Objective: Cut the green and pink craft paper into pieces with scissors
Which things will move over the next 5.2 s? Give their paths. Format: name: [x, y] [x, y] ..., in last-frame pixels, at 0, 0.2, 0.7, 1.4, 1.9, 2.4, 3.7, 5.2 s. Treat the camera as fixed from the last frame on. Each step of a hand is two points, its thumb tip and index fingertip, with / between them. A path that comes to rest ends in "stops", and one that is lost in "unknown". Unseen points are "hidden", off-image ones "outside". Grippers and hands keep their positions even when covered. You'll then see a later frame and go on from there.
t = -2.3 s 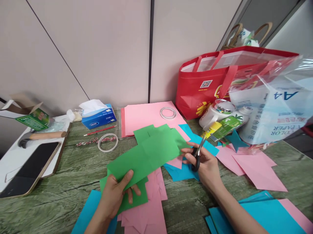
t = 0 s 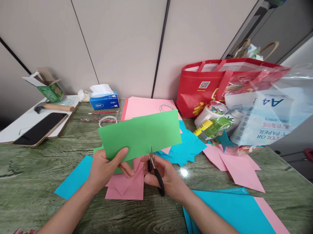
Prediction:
green paper strip: [141, 135] [141, 135] [141, 135] [140, 135] [144, 138] [145, 138] [145, 142] [142, 141]
left hand: [131, 151]/[132, 170] [131, 150]/[131, 169] [131, 151]/[131, 169] [130, 150]/[130, 169] [133, 153]/[132, 174] [134, 154]/[133, 175] [137, 156]/[133, 180] [135, 154]/[136, 160]
right hand: [143, 179]/[141, 163] [143, 180]/[141, 162] [143, 178]/[141, 163] [142, 177]/[144, 168] [141, 177]/[145, 168] [141, 175]/[147, 169] [143, 173]/[147, 163] [143, 173]/[151, 169]

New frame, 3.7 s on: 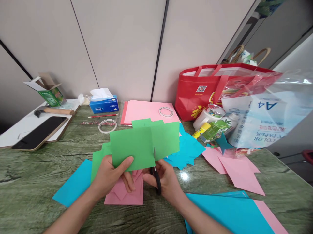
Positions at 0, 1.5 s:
left hand: [137, 159]/[133, 184] [135, 158]/[135, 164]
right hand: [143, 177]/[147, 167] [142, 177]/[151, 173]

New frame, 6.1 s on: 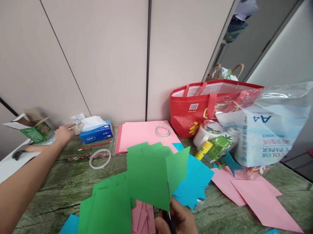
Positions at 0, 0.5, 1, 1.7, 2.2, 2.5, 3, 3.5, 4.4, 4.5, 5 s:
black-handled scissors: hidden outside [181, 220] [180, 196] [191, 193] [191, 192] outside outside outside stops
green paper strip: hidden [140, 197] [129, 174] [136, 182] [147, 187] [146, 182] [129, 171] [142, 182] stops

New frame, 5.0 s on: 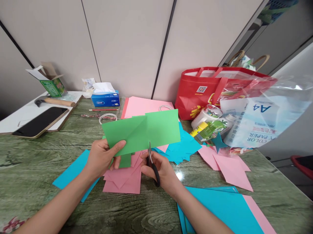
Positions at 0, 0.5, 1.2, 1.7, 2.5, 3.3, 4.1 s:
left hand: [125, 143]/[121, 152] [125, 142]/[122, 152] [126, 143]/[121, 154] [128, 144]/[119, 157] [127, 144]/[117, 159] [129, 146]/[121, 159] [131, 146]/[124, 157]
right hand: [140, 170]/[143, 160] [140, 169]/[143, 162] [140, 167]/[143, 164] [140, 170]/[144, 160] [140, 168]/[143, 163] [141, 167]/[145, 159] [141, 163]/[146, 162]

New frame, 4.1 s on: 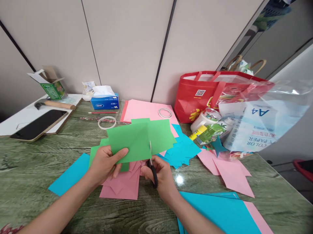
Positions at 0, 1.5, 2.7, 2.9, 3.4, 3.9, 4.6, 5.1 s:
black-handled scissors: [152, 166] [153, 167] [153, 168] [153, 168] [153, 167] [159, 160] [176, 152] [188, 154]
green paper strip: [139, 140] [131, 147] [131, 146] [131, 146] [131, 146] [126, 144] [117, 151] [116, 152]
small green paper piece: hidden hidden hidden hidden hidden [153, 137] [160, 136] [169, 136]
left hand: [129, 150]/[122, 161] [129, 153]/[124, 163] [129, 152]/[125, 161] [130, 153]/[125, 163] [131, 153]/[124, 163] [126, 149]/[119, 163] [130, 161]/[125, 136] [124, 168]/[127, 136]
right hand: [139, 168]/[145, 167] [140, 170]/[143, 164] [140, 167]/[144, 162] [141, 167]/[143, 162] [141, 165]/[143, 165] [150, 155]/[152, 162] [167, 146]/[172, 145] [187, 145]/[188, 146]

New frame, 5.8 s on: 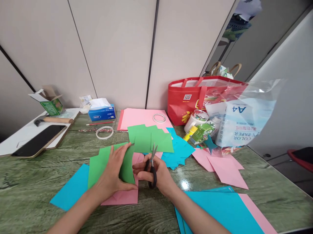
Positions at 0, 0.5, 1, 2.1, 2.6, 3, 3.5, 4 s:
black-handled scissors: [152, 167] [154, 164] [163, 157] [160, 160] [167, 151] [172, 148] [174, 148] [148, 169]
green paper strip: [122, 164] [126, 161] [142, 148] [136, 161] [138, 152] [138, 149] [137, 148] [125, 134]
left hand: [137, 185]/[130, 144] [138, 180]/[129, 145] [129, 162]/[120, 143] [131, 168]/[129, 189] [117, 155]/[122, 148] [122, 154]/[122, 155] [123, 155]/[122, 159] [118, 149]/[115, 155]
right hand: [140, 178]/[145, 164] [140, 169]/[148, 162] [149, 157]/[158, 154] [148, 162]/[150, 147] [156, 150]/[161, 146] [160, 148]/[166, 144] [163, 145]/[168, 143] [141, 178]/[136, 165]

